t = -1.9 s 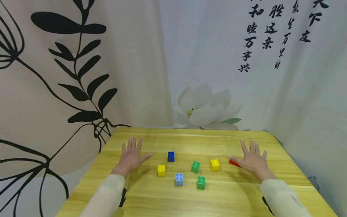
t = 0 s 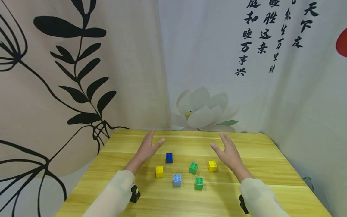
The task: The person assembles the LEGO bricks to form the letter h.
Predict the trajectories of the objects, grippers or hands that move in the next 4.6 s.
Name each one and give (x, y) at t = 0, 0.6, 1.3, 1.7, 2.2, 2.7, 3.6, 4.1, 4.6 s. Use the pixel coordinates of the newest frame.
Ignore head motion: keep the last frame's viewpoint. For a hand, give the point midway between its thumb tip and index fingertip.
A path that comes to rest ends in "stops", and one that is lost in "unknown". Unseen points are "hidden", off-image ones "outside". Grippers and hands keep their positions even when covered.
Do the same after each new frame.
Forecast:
light blue square brick: (177, 180) (177, 180) (177, 180) (177, 180) (177, 180) (177, 180) (178, 180) (179, 178) (177, 172)
green square brick: (199, 183) (199, 183) (199, 183) (199, 183) (199, 183) (199, 183) (198, 183) (196, 182) (191, 181)
left hand: (156, 133) (163, 141) (169, 157) (170, 166) (172, 174) (173, 177) (174, 178) (175, 176) (174, 170)
right hand: (213, 138) (207, 146) (202, 166) (199, 175) (199, 180) (198, 182) (196, 181) (194, 180) (189, 179)

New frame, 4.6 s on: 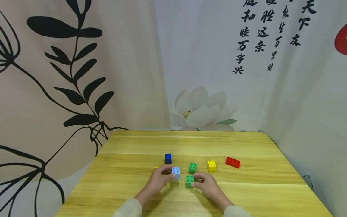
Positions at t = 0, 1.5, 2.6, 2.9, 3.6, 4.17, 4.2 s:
green square brick: (189, 181) (176, 182) stops
right hand: (188, 180) (175, 177) stops

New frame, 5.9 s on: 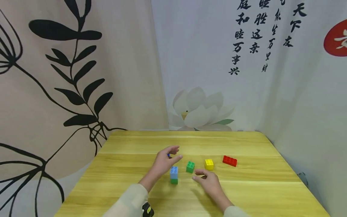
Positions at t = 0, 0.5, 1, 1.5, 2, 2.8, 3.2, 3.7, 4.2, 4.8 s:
green square brick: (190, 167) (190, 167) (190, 167) (190, 167) (191, 167) (194, 169) (197, 168) (200, 162) (204, 165) (205, 170)
yellow square brick: (209, 165) (209, 165) (209, 165) (209, 165) (209, 163) (208, 166) (207, 170) (206, 174) (206, 179) (206, 181)
left hand: (178, 151) (193, 163) (189, 170) (188, 167) (188, 165) (191, 167) (195, 167) (197, 161) (200, 163) (202, 167)
right hand: (191, 174) (208, 164) (210, 163) (209, 163) (207, 163) (207, 166) (207, 169) (205, 173) (205, 177) (205, 178)

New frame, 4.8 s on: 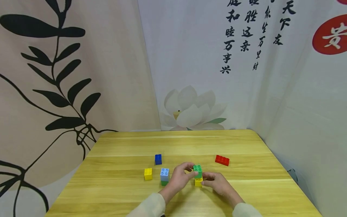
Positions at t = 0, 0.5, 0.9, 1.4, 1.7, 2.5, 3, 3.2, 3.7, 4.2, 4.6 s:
left hand: (194, 168) (195, 171) (195, 171) (196, 172) (197, 173) (196, 173) (196, 172) (196, 171) (194, 166) (193, 159) (184, 151)
right hand: (198, 179) (198, 179) (197, 179) (197, 180) (197, 179) (196, 180) (197, 180) (197, 180) (205, 175) (213, 166) (218, 159)

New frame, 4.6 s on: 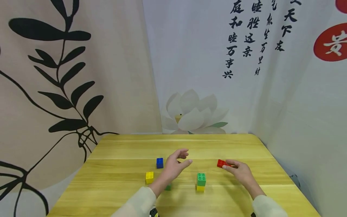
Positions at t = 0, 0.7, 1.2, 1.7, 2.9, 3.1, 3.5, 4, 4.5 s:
long red brick: (223, 164) (223, 164) (223, 164) (223, 164) (223, 165) (224, 165) (224, 165) (218, 161) (214, 158)
left hand: (187, 154) (164, 152) (154, 159) (154, 167) (161, 174) (162, 175) (163, 176) (164, 176) (166, 175)
right hand: (221, 163) (229, 160) (228, 163) (226, 163) (225, 166) (225, 166) (225, 165) (219, 162) (215, 159)

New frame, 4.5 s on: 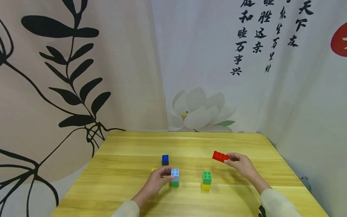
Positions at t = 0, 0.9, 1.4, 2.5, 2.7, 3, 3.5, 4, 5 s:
light blue square brick: (175, 175) (185, 175) (190, 177) (195, 177) (195, 178) (196, 178) stops
green square brick: (175, 184) (184, 184) (189, 186) (194, 186) stops
long red brick: (220, 157) (213, 158) (208, 160) (203, 166) (203, 167) (201, 168) (202, 169) (201, 170) (200, 172)
left hand: (171, 173) (181, 173) (186, 174) (191, 175) (192, 175) (192, 173) (192, 173) (192, 170) (191, 168)
right hand: (222, 158) (214, 159) (210, 160) (205, 165) (204, 166) (203, 167) (203, 168) (202, 169) (201, 171)

